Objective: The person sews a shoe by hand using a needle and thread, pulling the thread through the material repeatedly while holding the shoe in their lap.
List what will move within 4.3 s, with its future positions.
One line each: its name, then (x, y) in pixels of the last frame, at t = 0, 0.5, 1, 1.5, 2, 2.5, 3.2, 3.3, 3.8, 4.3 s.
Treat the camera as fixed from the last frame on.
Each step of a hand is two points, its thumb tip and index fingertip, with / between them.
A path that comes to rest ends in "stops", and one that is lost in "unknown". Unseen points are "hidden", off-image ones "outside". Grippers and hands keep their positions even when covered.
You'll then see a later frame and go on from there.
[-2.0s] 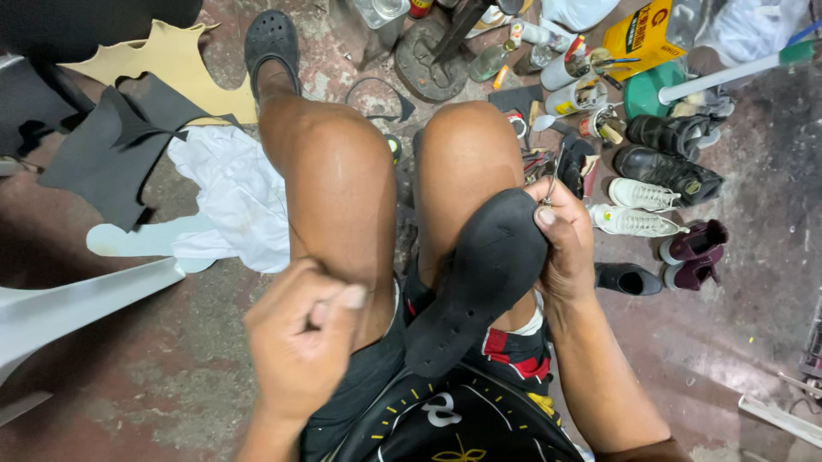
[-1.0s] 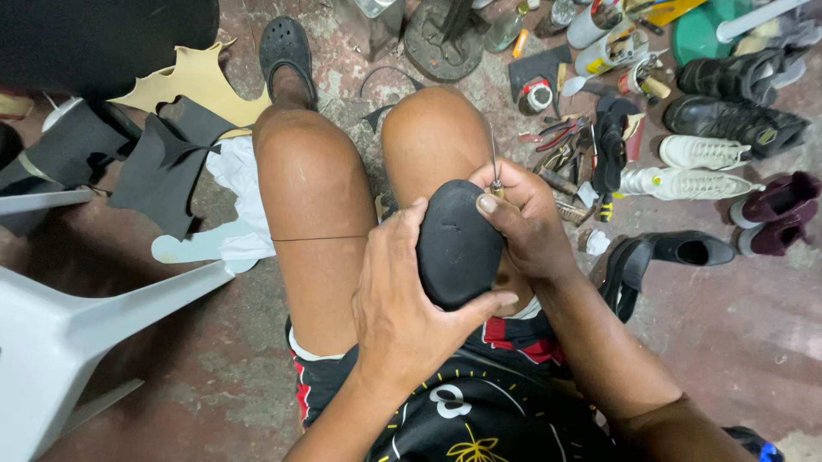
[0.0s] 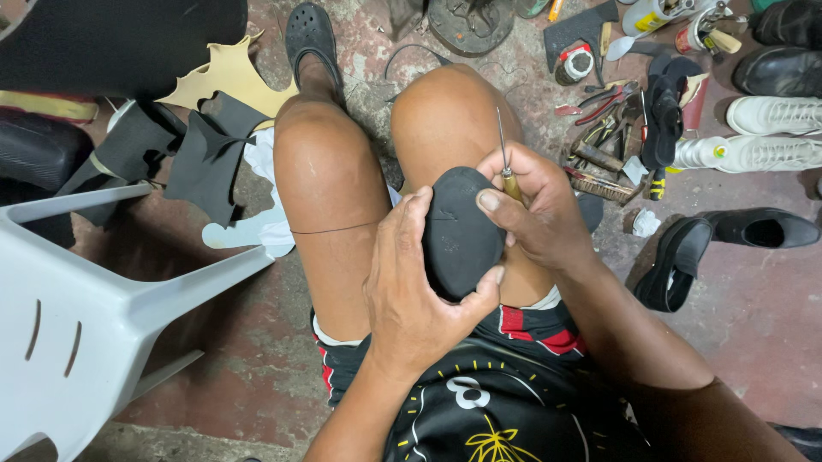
black sandal with beaded strap: (462, 235) (424, 274) (437, 285) (437, 283) (445, 283) (449, 280) (454, 291) (452, 291) (450, 288) (450, 280)
sewing awl with brass-colored handle: (507, 173) (560, 209) (635, 147) (558, 206) (504, 247) (498, 242) (499, 254) (498, 255) (518, 251) (507, 251)
black thread: (337, 230) (474, 213) (510, 218) (343, 242) stops
left hand: (492, 272)/(422, 190) (367, 256)/(412, 194) (377, 265)/(437, 211) (384, 257)/(441, 213) (401, 263)/(443, 216) (411, 265)/(451, 220) (413, 268)/(456, 232) (411, 269)/(458, 235) (403, 262)/(449, 230) (408, 257)/(455, 225)
right hand: (483, 197)/(481, 187) (564, 181)/(543, 202) (608, 150)/(588, 160) (606, 185)/(598, 164) (527, 265)/(510, 240) (524, 268)/(504, 239) (530, 259)/(508, 241) (524, 260)/(505, 251) (502, 262)/(482, 253) (501, 256)/(478, 244)

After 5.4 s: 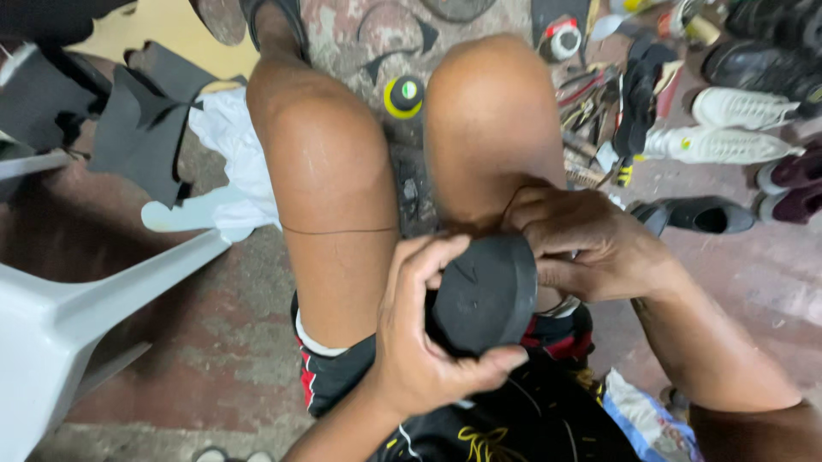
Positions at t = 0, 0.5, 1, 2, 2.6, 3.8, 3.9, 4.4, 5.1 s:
black sandal with beaded strap: (482, 294) (469, 313) (470, 320) (464, 317) (454, 313) (427, 295) (428, 294) (436, 287) (440, 284)
black thread: (344, 232) (344, 232) (344, 232) (344, 232) (344, 232) (378, 253) (380, 254) (390, 256) (470, 237)
left hand: (520, 357)/(452, 243) (496, 391)/(425, 274) (515, 379)/(446, 270) (499, 394)/(438, 265) (475, 385)/(438, 255) (371, 270)/(384, 252) (378, 269)/(388, 253) (393, 265)/(398, 251) (403, 258)/(408, 245)
right hand: (513, 280)/(519, 267) (493, 280)/(491, 273) (493, 311)/(498, 275) (489, 293)/(497, 280) (478, 295)/(455, 277) (448, 273)/(455, 262) (453, 275)/(460, 262) (462, 265)/(473, 251) (450, 265)/(504, 226)

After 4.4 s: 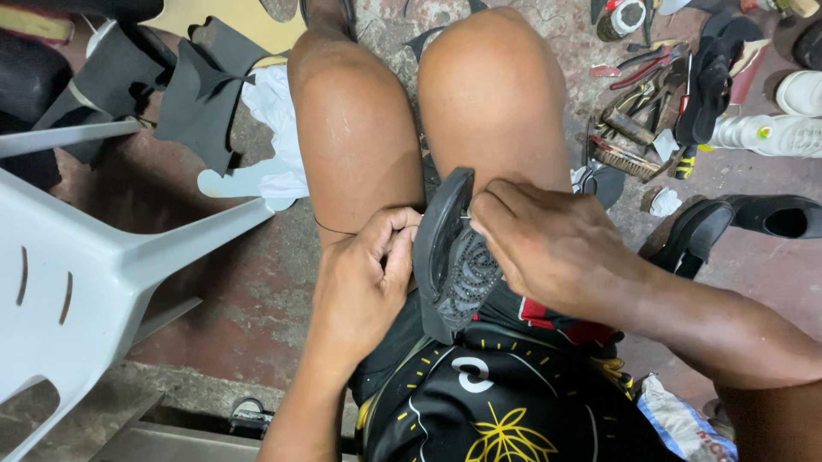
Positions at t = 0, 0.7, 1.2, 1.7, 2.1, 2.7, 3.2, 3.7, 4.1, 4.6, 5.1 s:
black sandal with beaded strap: (450, 258) (455, 257) (449, 247) (456, 243) (435, 246) (439, 249) (441, 249) (449, 236) (461, 239) (462, 246) (450, 245)
sewing awl with brass-colored handle: (473, 218) hidden hidden (512, 244) (483, 206) (472, 193) (508, 198) (504, 264) (468, 235) (676, 247) (480, 249)
black thread: (408, 227) (486, 205) (495, 199) (478, 202) (402, 215) (357, 203) (362, 200) (471, 251) (394, 187) (387, 182) (389, 198)
left hand: (408, 230)/(414, 218) (417, 224)/(423, 212) (420, 233)/(377, 188) (452, 217)/(446, 215) (387, 237)/(383, 238) (407, 276)/(396, 274) (401, 278)/(408, 266) (456, 262)/(458, 223) (478, 271)/(438, 229) (431, 227)/(443, 206) (478, 270)/(428, 232)
right hand: (475, 234)/(486, 220) (465, 237)/(523, 202) (533, 209)/(584, 206) (500, 264)/(529, 232) (465, 215)/(457, 182) (462, 196)/(473, 180) (482, 215)/(489, 204) (481, 290)/(480, 288) (461, 251)/(461, 233) (612, 275)/(629, 283) (449, 259)/(464, 235)

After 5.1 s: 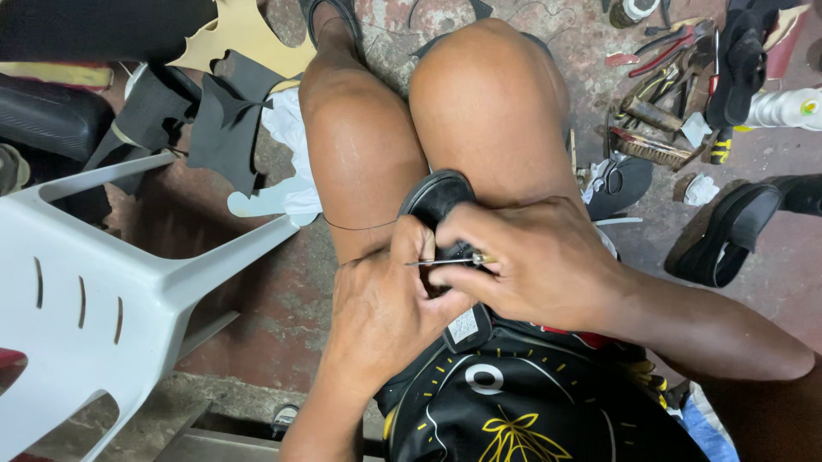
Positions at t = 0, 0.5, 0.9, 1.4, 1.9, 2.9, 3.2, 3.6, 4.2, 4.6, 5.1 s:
black sandal with beaded strap: (450, 254) (455, 252) (455, 251) (454, 246) (430, 261) (449, 252) (453, 248) (451, 247) (447, 248) stops
sewing awl with brass-colored handle: (477, 259) (666, 51) (498, 259) (532, 226) (502, 232) (556, 198) (483, 186) (490, 120) outside (605, 57) (484, 213)
black thread: (366, 227) (493, 150) (482, 139) (469, 123) (465, 130) (447, 130) (439, 132) (455, 167) (445, 133) (461, 176) (518, 139)
left hand: (477, 279)/(424, 245) (495, 285)/(417, 177) (488, 278)/(413, 176) (401, 238)/(395, 197) (320, 263)/(293, 311) (403, 241)/(393, 235) (406, 238)/(385, 246) (405, 235)/(377, 250) (397, 231)/(371, 254) stops
right hand: (445, 271)/(459, 246) (636, 79)/(650, 64) (511, 257)/(501, 218) (492, 294)/(503, 200) (436, 264)/(469, 171) (541, 216)/(509, 161) (477, 202)/(465, 173) (488, 130)/(463, 91) (615, 69)/(612, 39) (588, 73)/(597, 55) (450, 272)/(457, 162)

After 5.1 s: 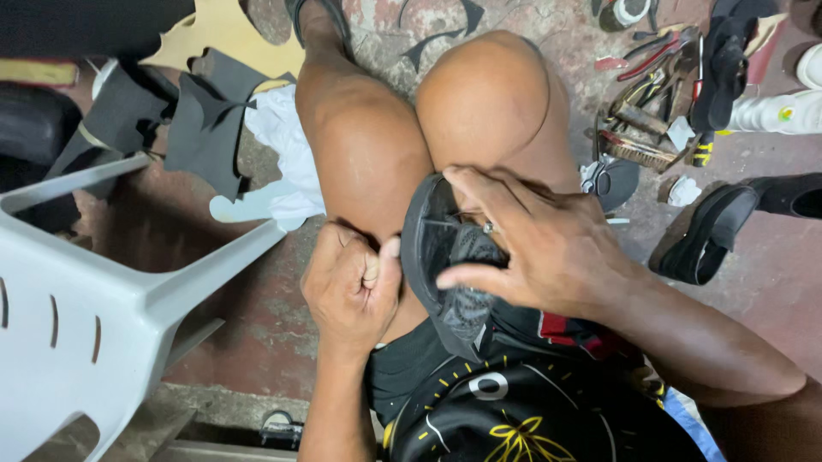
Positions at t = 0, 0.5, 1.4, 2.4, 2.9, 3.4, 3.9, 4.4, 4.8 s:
black sandal with beaded strap: (447, 266) (443, 269) (468, 252) (468, 252) (468, 252) (468, 252) (465, 276) (450, 280) (446, 283)
sewing awl with brass-colored handle: (487, 227) (501, 214) (592, 177) (525, 217) (542, 205) (606, 182) (575, 244) (500, 236) (497, 235)
black thread: (520, 148) (440, 171) (507, 201) (475, 211) (422, 221) (516, 173) (534, 189) stops
left hand: (393, 241)/(366, 274) (370, 267)/(363, 258) (384, 255)/(376, 231) (410, 257)/(339, 273) (398, 260)/(341, 280) (328, 230)/(296, 183) (440, 267)/(408, 221) (433, 277)/(405, 237) (426, 273)/(399, 224)
right hand: (451, 288)/(458, 175) (472, 270)/(488, 214) (568, 189)/(558, 212) (489, 227)/(512, 239) (505, 212)/(533, 233) (612, 135)/(598, 152) (522, 241)/(524, 225) (467, 260)/(477, 247) (465, 259)/(475, 246)

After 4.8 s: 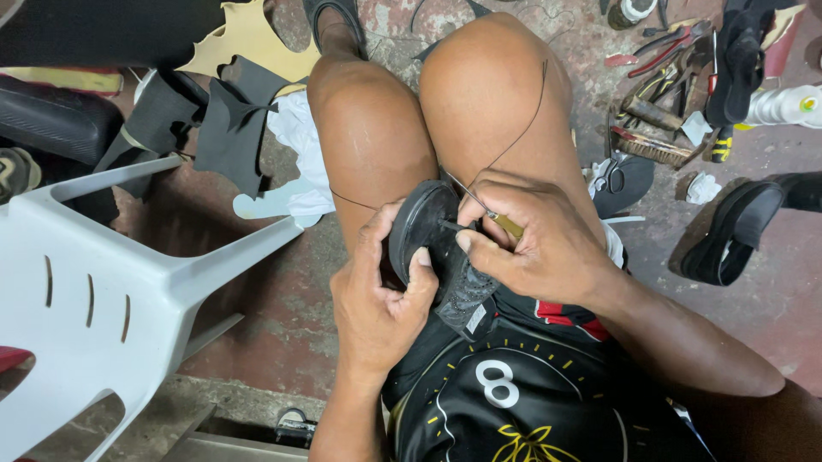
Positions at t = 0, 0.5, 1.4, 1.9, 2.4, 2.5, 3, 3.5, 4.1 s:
black sandal with beaded strap: (441, 258) (442, 259) (441, 275) (445, 278) (441, 276) (441, 275) (442, 268) (441, 268) (448, 273)
sewing awl with brass-colored handle: (493, 216) (492, 219) (486, 236) (488, 240) (489, 235) (502, 226) (470, 258) stops
left hand: (423, 250)/(397, 202) (425, 251)/(401, 207) (391, 256)/(423, 203) (398, 258)/(425, 208) (373, 261)/(416, 212) (369, 259)/(409, 207) (384, 249)/(412, 198) stops
right hand: (462, 240)/(472, 226) (464, 245)/(474, 231) (460, 267)/(468, 253) (462, 269)/(471, 253) (460, 269)/(464, 242) (487, 242)/(482, 223) (497, 284)/(473, 248) stops

